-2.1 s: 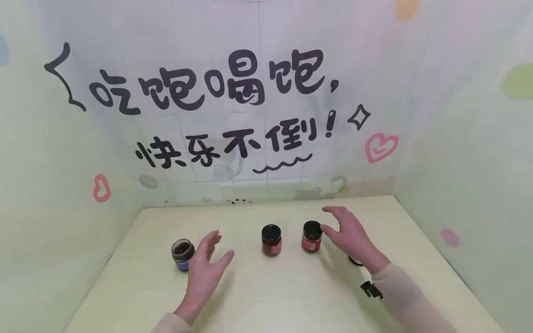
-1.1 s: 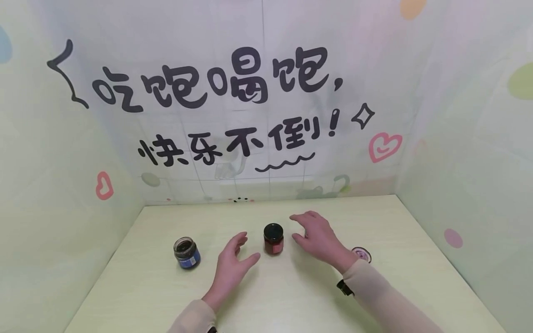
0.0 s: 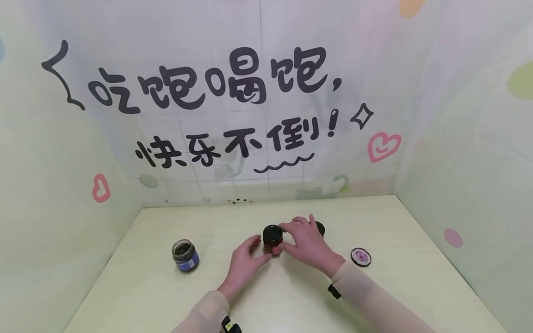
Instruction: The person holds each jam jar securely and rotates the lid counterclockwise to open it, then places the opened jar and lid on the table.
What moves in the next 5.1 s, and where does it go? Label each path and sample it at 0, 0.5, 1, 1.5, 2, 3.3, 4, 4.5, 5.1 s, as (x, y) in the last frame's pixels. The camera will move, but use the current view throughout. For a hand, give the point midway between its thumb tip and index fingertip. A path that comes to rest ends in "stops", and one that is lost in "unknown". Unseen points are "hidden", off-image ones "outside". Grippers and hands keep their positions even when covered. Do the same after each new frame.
dark red jam jar: (272, 244) (272, 243) (270, 243) (269, 244) (265, 243) (261, 247) (264, 255) (267, 258) (270, 261)
black lid with white inside: (272, 234) (273, 233) (271, 233) (271, 235) (268, 232) (268, 236) (275, 241) (278, 243) (279, 244)
left hand: (259, 243) (266, 243) (267, 242) (267, 243) (263, 239) (256, 243) (266, 253) (269, 254) (270, 257)
right hand: (272, 236) (271, 236) (269, 236) (268, 237) (264, 236) (264, 234) (261, 239) (263, 242) (263, 244)

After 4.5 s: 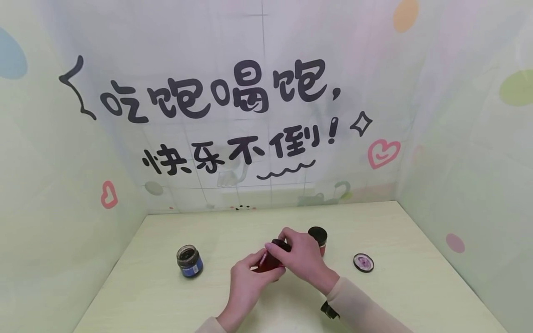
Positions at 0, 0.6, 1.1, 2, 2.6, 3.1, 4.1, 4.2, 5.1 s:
dark red jam jar: (270, 261) (273, 264) (273, 265) (270, 266) (267, 268) (268, 270) stops
left hand: (272, 258) (273, 261) (274, 263) (272, 264) (269, 266) stops

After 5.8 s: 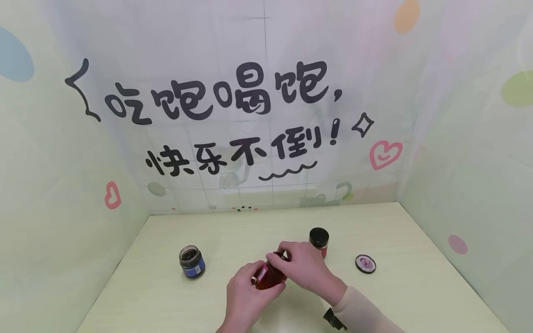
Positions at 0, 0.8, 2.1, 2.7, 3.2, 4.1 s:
dark red jam jar: (269, 276) (269, 277) (269, 282) (268, 284) (268, 288) (264, 293)
black lid with white inside: (281, 257) (281, 259) (280, 262) (279, 264) (278, 270) (274, 279)
left hand: (271, 273) (270, 275) (268, 279) (268, 281) (266, 285) (263, 292)
right hand: (264, 258) (263, 260) (262, 265) (262, 266) (260, 273) (258, 283)

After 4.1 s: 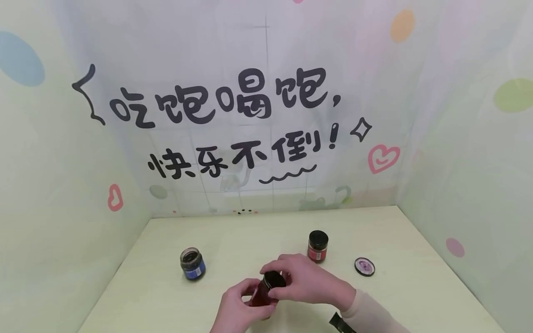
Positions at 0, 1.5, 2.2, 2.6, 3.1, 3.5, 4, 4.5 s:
dark red jam jar: (264, 294) (234, 290) (220, 290) (214, 290) (209, 291) (205, 291) (200, 291) (200, 291)
black lid with white inside: (274, 279) (297, 276) (314, 275) (322, 275) (330, 274) (336, 276) (341, 275) (343, 275)
left hand: (264, 293) (232, 291) (217, 288) (211, 289) (206, 290) (203, 291) (199, 290) (198, 289)
right hand: (258, 283) (285, 280) (305, 276) (314, 277) (323, 276) (325, 273) (331, 276) (333, 275)

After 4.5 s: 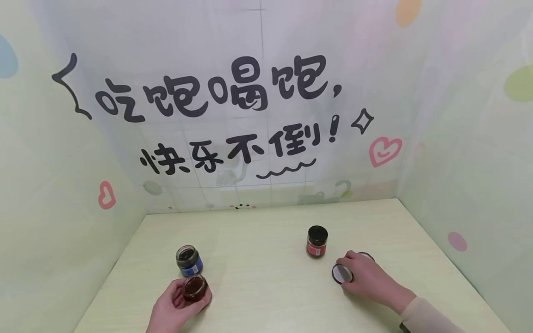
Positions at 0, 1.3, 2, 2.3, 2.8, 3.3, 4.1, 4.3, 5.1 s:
left hand: (194, 289) (182, 268) (206, 254) (224, 249) (250, 244) (269, 242) (288, 236) (292, 236) (303, 238)
right hand: (333, 273) (328, 264) (325, 249) (323, 242) (318, 236) (316, 231) (316, 234) (314, 235) (312, 236)

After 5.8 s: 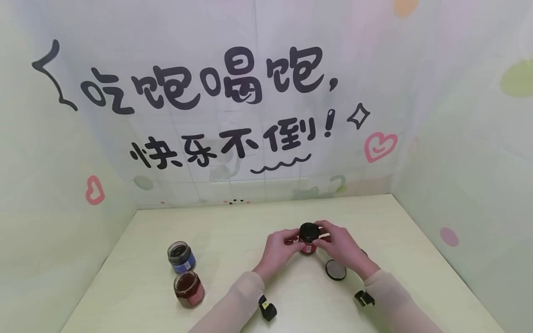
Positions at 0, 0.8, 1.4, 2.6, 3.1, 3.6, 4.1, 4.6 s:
jam jar with bright red label: (307, 241) (301, 242) (290, 246) (272, 253) (269, 260) (273, 269) (275, 273) (273, 274)
black jar lid: (309, 231) (305, 230) (296, 231) (278, 239) (277, 243) (284, 251) (285, 255) (285, 255)
left hand: (296, 236) (291, 234) (281, 238) (264, 249) (262, 254) (270, 263) (272, 269) (270, 270)
right hand: (305, 234) (300, 233) (290, 236) (274, 244) (272, 249) (273, 254) (272, 257) (271, 257)

